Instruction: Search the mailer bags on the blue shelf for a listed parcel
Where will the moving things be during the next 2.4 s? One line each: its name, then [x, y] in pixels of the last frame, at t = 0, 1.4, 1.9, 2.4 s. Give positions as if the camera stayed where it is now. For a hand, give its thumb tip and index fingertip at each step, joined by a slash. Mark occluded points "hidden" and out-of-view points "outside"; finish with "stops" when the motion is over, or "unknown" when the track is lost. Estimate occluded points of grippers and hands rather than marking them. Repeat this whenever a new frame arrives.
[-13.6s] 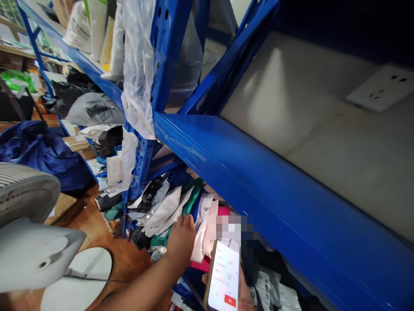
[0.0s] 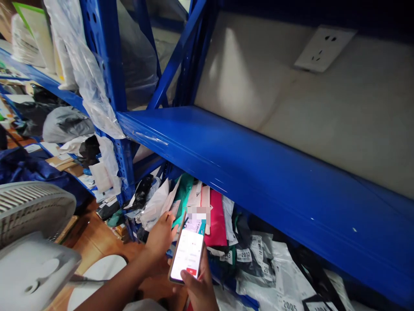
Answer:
smartphone: [189, 250] hidden [181, 213] [179, 213]
green mailer bag: [183, 196] [172, 193] [167, 192] hidden
left hand: [175, 224]/[175, 218] [159, 216]/[166, 200] [156, 215]/[161, 196] unknown

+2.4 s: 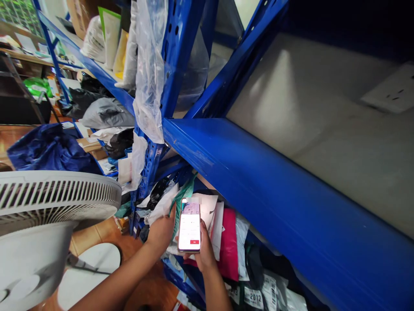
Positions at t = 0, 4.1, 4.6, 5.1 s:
smartphone: [190, 225] hidden [167, 266] [203, 280]

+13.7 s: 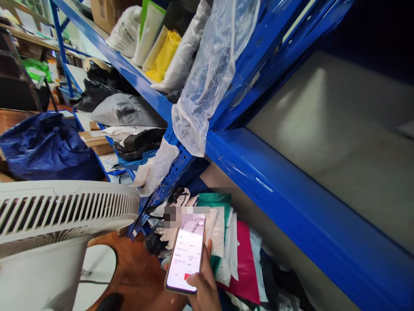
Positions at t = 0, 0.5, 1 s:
off-white mailer bag: [206, 226] [199, 223] [198, 223]

